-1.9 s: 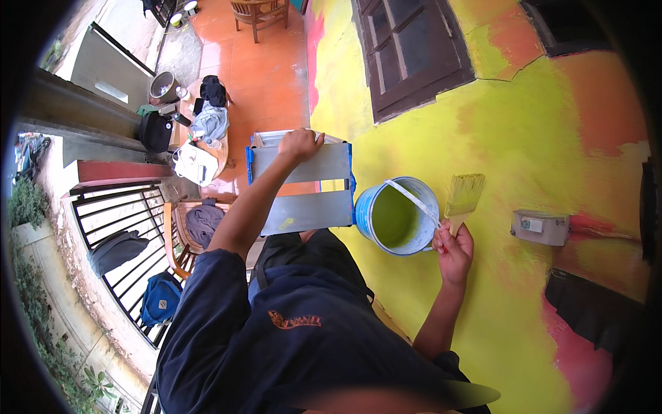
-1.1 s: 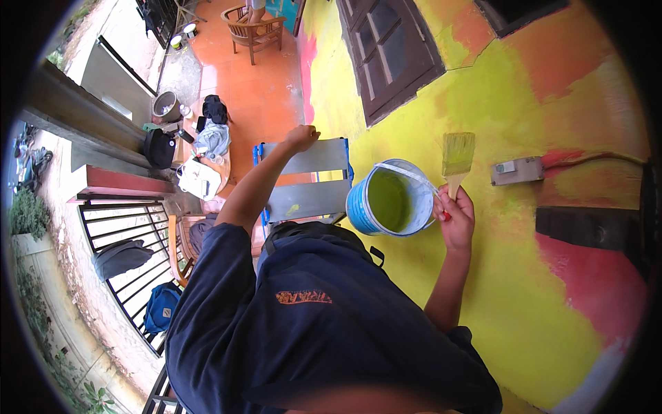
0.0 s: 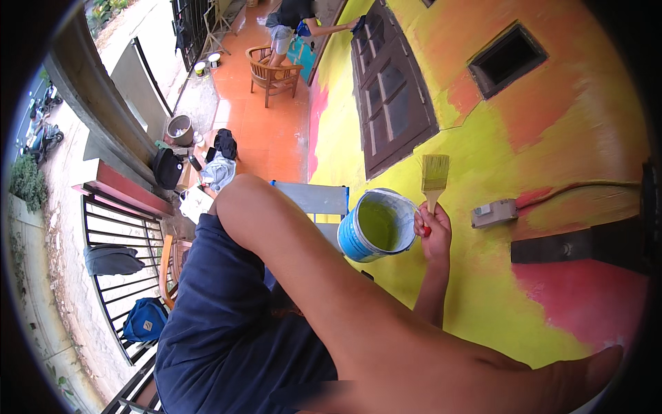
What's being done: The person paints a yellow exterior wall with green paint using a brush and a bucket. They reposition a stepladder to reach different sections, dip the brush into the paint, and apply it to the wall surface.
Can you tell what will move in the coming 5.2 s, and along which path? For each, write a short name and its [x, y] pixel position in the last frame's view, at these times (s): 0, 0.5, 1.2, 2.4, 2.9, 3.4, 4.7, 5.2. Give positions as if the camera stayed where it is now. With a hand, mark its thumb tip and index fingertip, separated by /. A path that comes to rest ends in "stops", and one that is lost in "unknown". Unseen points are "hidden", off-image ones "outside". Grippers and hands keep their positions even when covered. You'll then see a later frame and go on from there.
blue paint bucket: [379, 226] [372, 220] [372, 227] [384, 231] [371, 223] [340, 222] [332, 211] [332, 211]
paintbrush with red-tipped wooden handle: [432, 188] [417, 184] [413, 178] [411, 175] [403, 176] [366, 173] [389, 171] [377, 170]
right hand: [424, 209]/[422, 209] [409, 205]/[408, 207] [407, 202]/[405, 205] [404, 198]/[400, 200] [393, 197]/[388, 197] [358, 195]/[354, 199] [382, 188]/[382, 185] [372, 192]/[371, 190]

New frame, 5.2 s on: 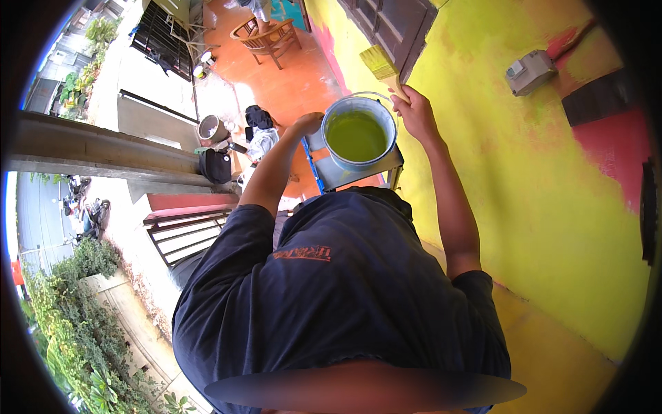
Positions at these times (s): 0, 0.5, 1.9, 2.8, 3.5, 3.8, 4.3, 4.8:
paintbrush with red-tipped wooden handle: [387, 75] [356, 124] [362, 129] [373, 121] [383, 119] [443, 128] [637, 250] hidden
right hand: [392, 99]/[391, 97] [362, 123]/[361, 119] [358, 129]/[364, 129] [377, 114]/[381, 116] [406, 114]/[404, 116] [468, 145]/[463, 142] unknown

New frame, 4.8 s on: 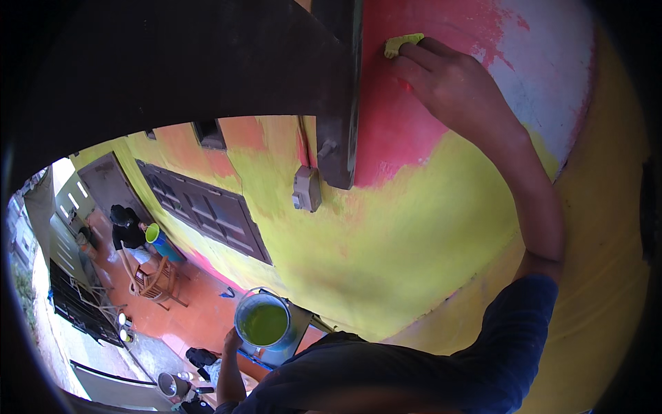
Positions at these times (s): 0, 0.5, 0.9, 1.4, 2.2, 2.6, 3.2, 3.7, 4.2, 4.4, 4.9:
paintbrush with red-tipped wooden handle: [403, 52] [383, 117] [369, 161] [378, 55] [412, 70] [389, 140] [373, 171] [384, 62] [382, 27] [383, 55] [383, 133]
right hand: [416, 78]/[406, 67] outside [380, 180]/[373, 170] [391, 75]/[382, 65] [421, 93]/[411, 85] [400, 145]/[399, 138] [384, 163]/[380, 159] [380, 67]/[387, 61] outside/[408, 3] outside [390, 138]/[389, 129]

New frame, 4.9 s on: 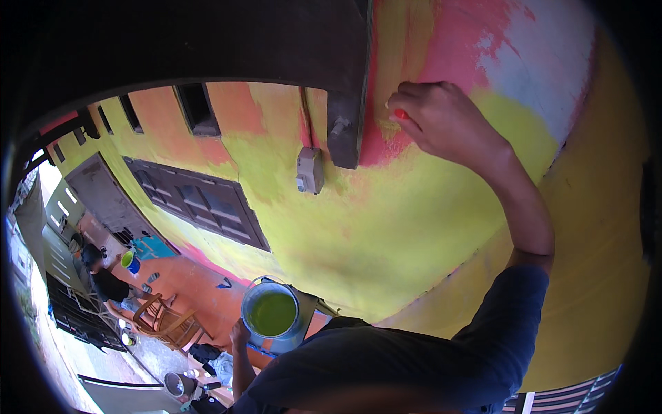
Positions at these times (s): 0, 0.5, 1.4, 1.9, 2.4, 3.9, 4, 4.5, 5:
paintbrush with red-tipped wooden handle: [396, 111] [394, 117] [362, 206] [266, 296] [263, 306] [269, 302] stops
right hand: [404, 115]/[403, 107] [399, 151]/[394, 144] [361, 228]/[364, 222] [264, 291]/[264, 287] [265, 311]/[263, 307] [268, 307]/[271, 302] [266, 306]/[269, 301] stops

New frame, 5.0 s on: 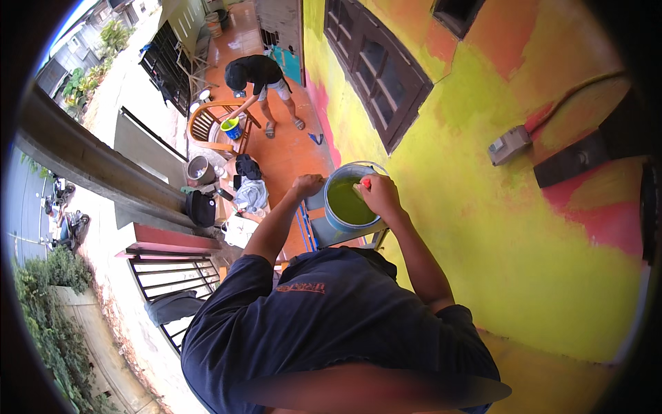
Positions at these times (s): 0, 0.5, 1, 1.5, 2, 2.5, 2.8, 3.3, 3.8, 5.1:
paintbrush with red-tipped wooden handle: [363, 185] [369, 187] [394, 185] [541, 253] [627, 235] [602, 234] [586, 233] [639, 230] [624, 216] [597, 264]
left hand: [323, 181]/[320, 181] [323, 181]/[319, 181] [322, 179]/[317, 181] [311, 182]/[309, 177] stops
right hand: [359, 187]/[364, 185] [374, 179]/[377, 180] [419, 186]/[414, 188] [559, 280]/[557, 274] [607, 254]/[612, 245] unknown

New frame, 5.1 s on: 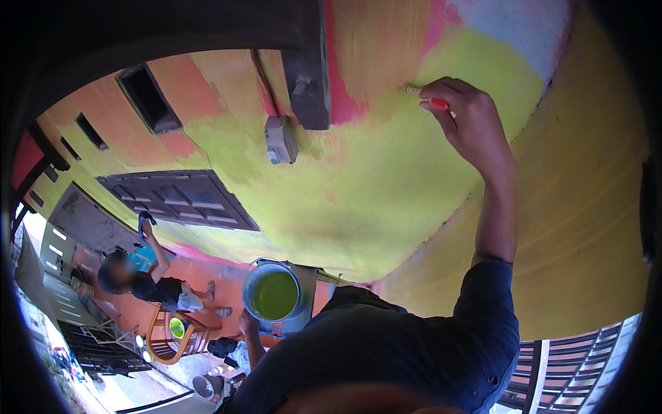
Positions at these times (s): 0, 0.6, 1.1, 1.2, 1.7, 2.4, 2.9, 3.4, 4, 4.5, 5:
paintbrush with red-tipped wooden handle: [424, 96] [392, 143] [391, 59] [389, 38] outside [345, 8] outside outside [352, 17] [342, 121] [349, 84]
right hand: [431, 98]/[431, 91] [404, 143]/[398, 139] unknown

